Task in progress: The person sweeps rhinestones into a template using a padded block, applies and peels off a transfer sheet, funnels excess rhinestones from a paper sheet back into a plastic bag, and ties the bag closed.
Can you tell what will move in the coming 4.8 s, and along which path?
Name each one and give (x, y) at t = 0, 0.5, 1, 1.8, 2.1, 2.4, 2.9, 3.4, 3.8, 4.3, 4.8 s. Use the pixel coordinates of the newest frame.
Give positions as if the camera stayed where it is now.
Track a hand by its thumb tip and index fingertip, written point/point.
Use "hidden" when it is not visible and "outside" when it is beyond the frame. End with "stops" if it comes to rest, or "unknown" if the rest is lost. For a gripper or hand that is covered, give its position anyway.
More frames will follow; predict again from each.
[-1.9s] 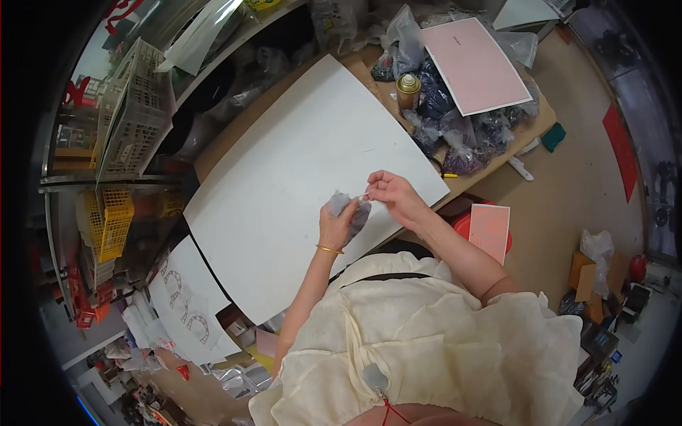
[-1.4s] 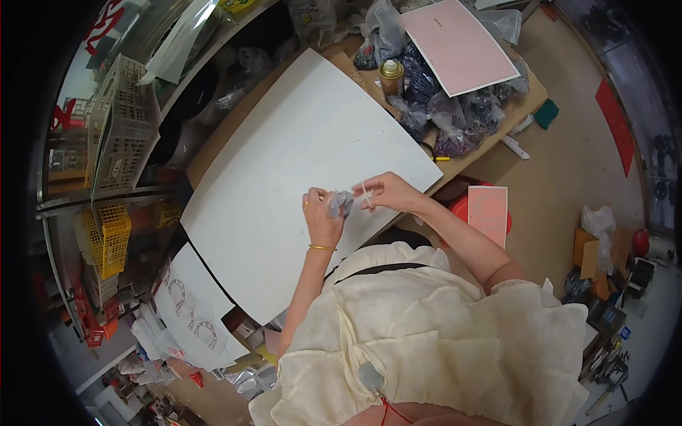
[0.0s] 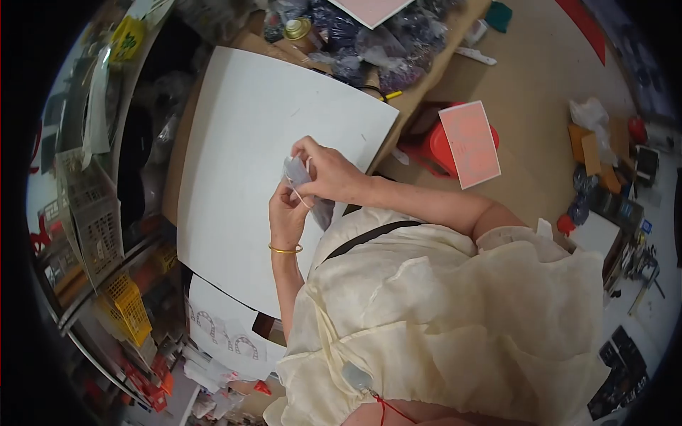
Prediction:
small clear bag of gray-purple rhinestones: (310, 192) (306, 184) (308, 183) (341, 179) (331, 169) (282, 105) (277, 27) stops
clear bag of dark red rhinestones: hidden hidden hidden hidden hidden hidden (370, 51) (369, 49) (364, 37) (317, 146) (298, 194)
thin pale rubber band: (300, 198) (312, 181) (318, 162) (287, 186) (285, 180) hidden hidden hidden hidden hidden hidden
left hand: (303, 189)/(300, 175) (293, 177)/(294, 176) (315, 175)/(309, 171) (272, 186)/(275, 185) (275, 185)/(275, 183) (277, 180)/(269, 170) (302, 230)/(298, 221) (301, 226)/(295, 216) (306, 229)/(301, 218) (295, 179)/(269, 164) (295, 188)/(283, 181)
right hand: (299, 184)/(303, 172) (336, 164)/(325, 162) (322, 161)/(304, 149) (326, 184)/(321, 185) (312, 167)/(302, 168) (257, 94)/(254, 91) (373, 40)/(373, 45) (364, 53)/(354, 49) (379, 35)/(373, 21) (328, 129)/(306, 113) (278, 187)/(272, 177)

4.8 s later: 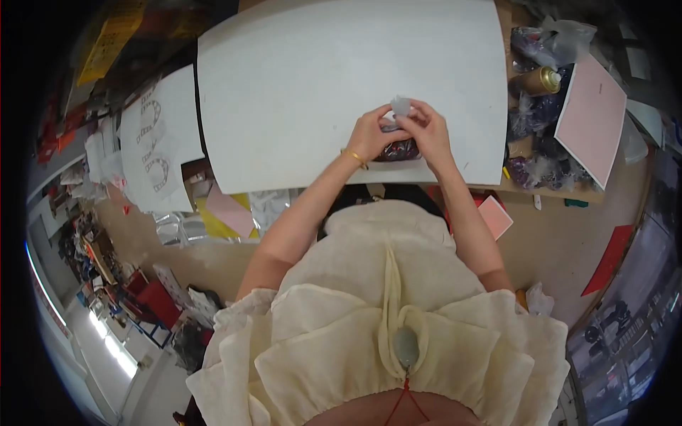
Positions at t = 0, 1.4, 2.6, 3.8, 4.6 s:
clear bag of dark red rhinestones: (397, 142) (389, 141) (394, 139) (386, 128) (383, 129)
left hand: (403, 136)/(398, 116) (382, 113)/(383, 122) (388, 112)/(384, 119) (390, 128)/(383, 120) (383, 129)/(380, 117)
right hand: (401, 120)/(402, 106) (391, 125)/(392, 119) (398, 125)/(395, 132) (379, 105)/(383, 106) (378, 89)/(384, 92)

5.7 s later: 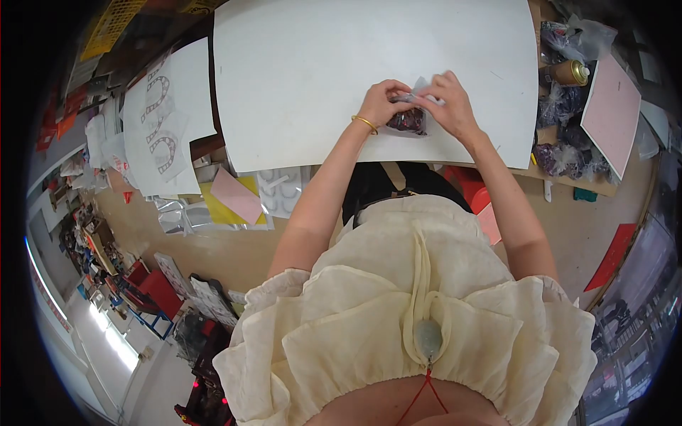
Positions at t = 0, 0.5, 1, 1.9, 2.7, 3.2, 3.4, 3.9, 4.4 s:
clear bag of dark red rhinestones: (408, 115) (399, 107) (386, 98) (364, 85) (379, 87) (404, 98) stops
pink and orange rhinestone template: (489, 225) (489, 225) (489, 225) (499, 216) (475, 221) (523, 257) (534, 199) (325, 37) (334, 25)
left hand: (410, 108)/(412, 90) (393, 96)/(392, 89) (382, 73)/(385, 73) (373, 78)/(373, 75) (386, 82)/(387, 83) (406, 121)/(389, 82) (407, 223)/(430, 142) (283, 73)/(279, 63) (285, 74)/(279, 66)
right hand: (423, 96)/(421, 95) (427, 93)/(429, 89) (425, 99)/(424, 97) (479, 235)/(470, 236) (448, 232)/(446, 225) (477, 291)/(485, 289) (459, 248)/(474, 244) (503, 187)/(505, 187) (501, 207)/(498, 216)

